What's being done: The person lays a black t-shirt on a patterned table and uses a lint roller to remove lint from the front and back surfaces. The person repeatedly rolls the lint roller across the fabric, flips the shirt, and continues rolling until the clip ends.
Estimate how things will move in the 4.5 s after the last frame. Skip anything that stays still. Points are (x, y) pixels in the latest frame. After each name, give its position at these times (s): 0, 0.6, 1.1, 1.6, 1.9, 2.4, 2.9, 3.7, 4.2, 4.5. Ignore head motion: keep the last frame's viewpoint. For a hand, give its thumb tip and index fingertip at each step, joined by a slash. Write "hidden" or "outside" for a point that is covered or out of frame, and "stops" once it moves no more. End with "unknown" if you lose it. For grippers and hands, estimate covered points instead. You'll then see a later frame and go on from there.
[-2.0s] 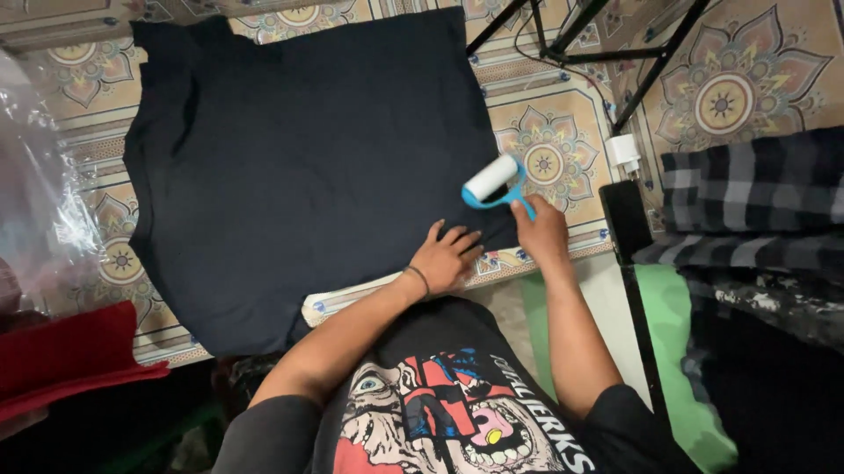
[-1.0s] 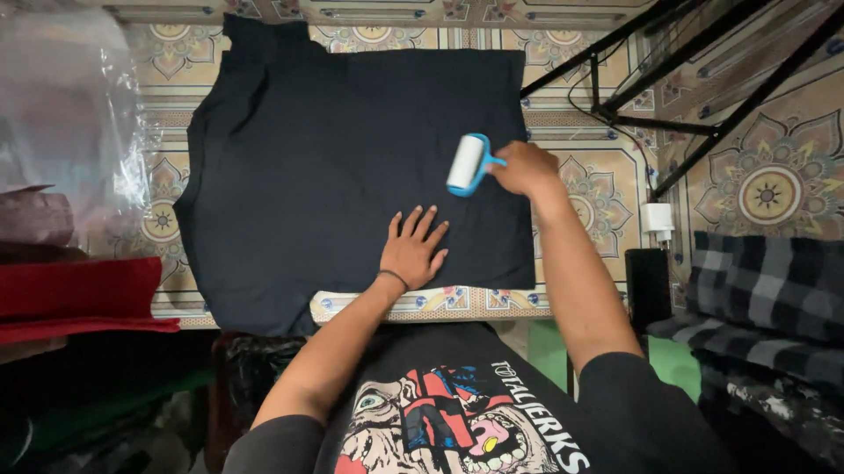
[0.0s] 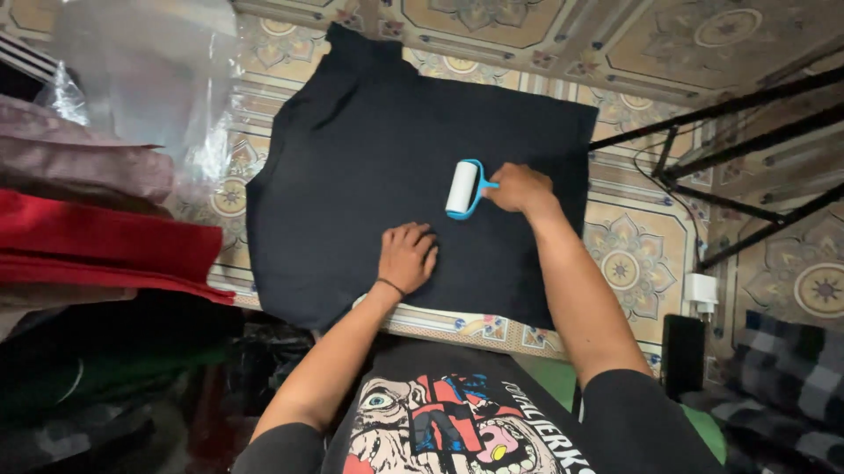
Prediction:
blue and white lint roller: (467, 188) (412, 172) (380, 168) (339, 159) (272, 145) (308, 193) (308, 195) (341, 206) (259, 196) (300, 218)
left hand: (443, 254)/(440, 242) (419, 264)/(419, 242) (359, 235)/(351, 223) (330, 232)/(318, 222) (323, 232)/(312, 221) (298, 231)/(291, 225) (265, 218)/(261, 206) (297, 197)/(286, 181) (294, 298)/(263, 295) (295, 296)/(292, 311)
right hand: (480, 189)/(486, 187) (425, 172)/(436, 172) (387, 166)/(402, 163) (346, 155)/(359, 151) (293, 153)/(305, 148) (315, 183)/(330, 179) (324, 201)/(335, 197) (361, 214)/(368, 210) (282, 204)/(296, 198) (313, 222)/(330, 215)

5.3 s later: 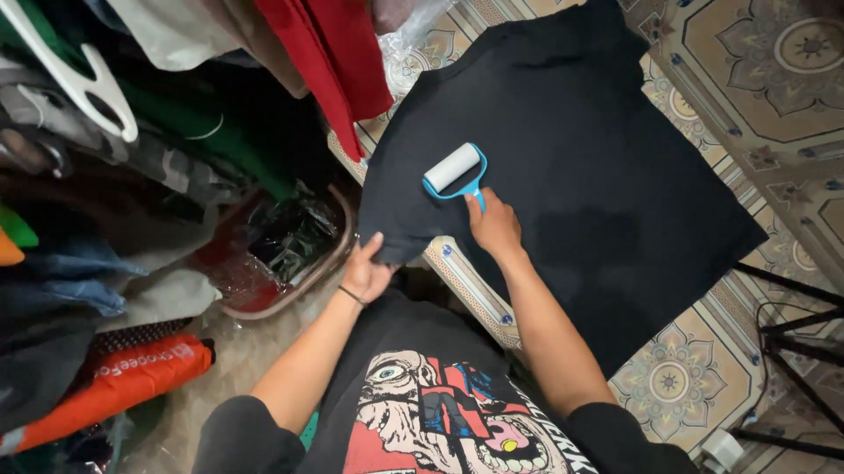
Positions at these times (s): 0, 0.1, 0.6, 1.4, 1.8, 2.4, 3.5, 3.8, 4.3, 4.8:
blue and white lint roller: (456, 172) (453, 172) (453, 179) (387, 153) (421, 226) (390, 219) (540, 286) (570, 319) (595, 364) (614, 370)
left hand: (387, 234)/(380, 223) (398, 247)/(391, 242) (371, 222)/(383, 220) (351, 211)/(361, 211) (341, 213)/(372, 199) (343, 213)/(375, 199) (497, 229)/(502, 200) (526, 262)/(538, 235) (553, 313)/(568, 283) (530, 318)/(535, 306)
right hand: (469, 198)/(475, 207) (467, 195)/(474, 205) (467, 199)/(474, 209) (403, 170)/(417, 163) (433, 228)/(445, 222) (408, 225)/(418, 228) (556, 308)/(552, 308) (585, 340)/(581, 337) (610, 392)/(607, 386) (623, 398)/(620, 398)

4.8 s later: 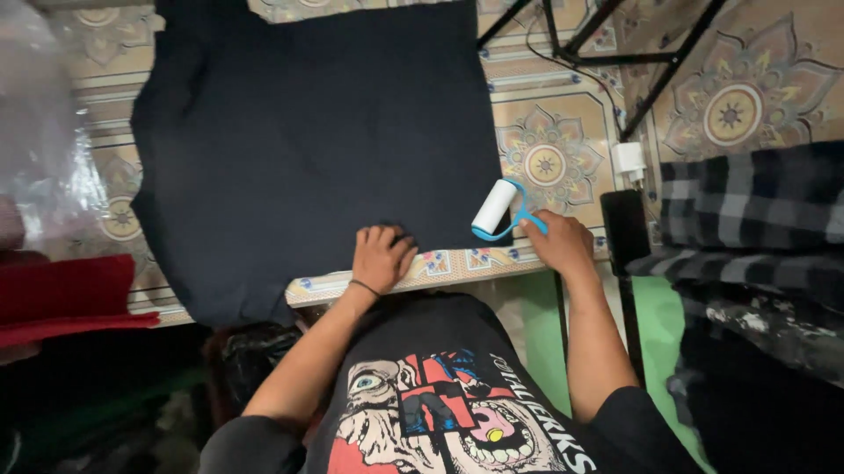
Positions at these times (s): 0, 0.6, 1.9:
blue and white lint roller: (501, 211) (396, 167) (381, 164)
left hand: (415, 250)/(409, 238) (406, 276)/(410, 254) (403, 253)/(406, 239)
right hand: (524, 222)/(529, 220) (412, 163)/(427, 162) (402, 168)/(408, 166)

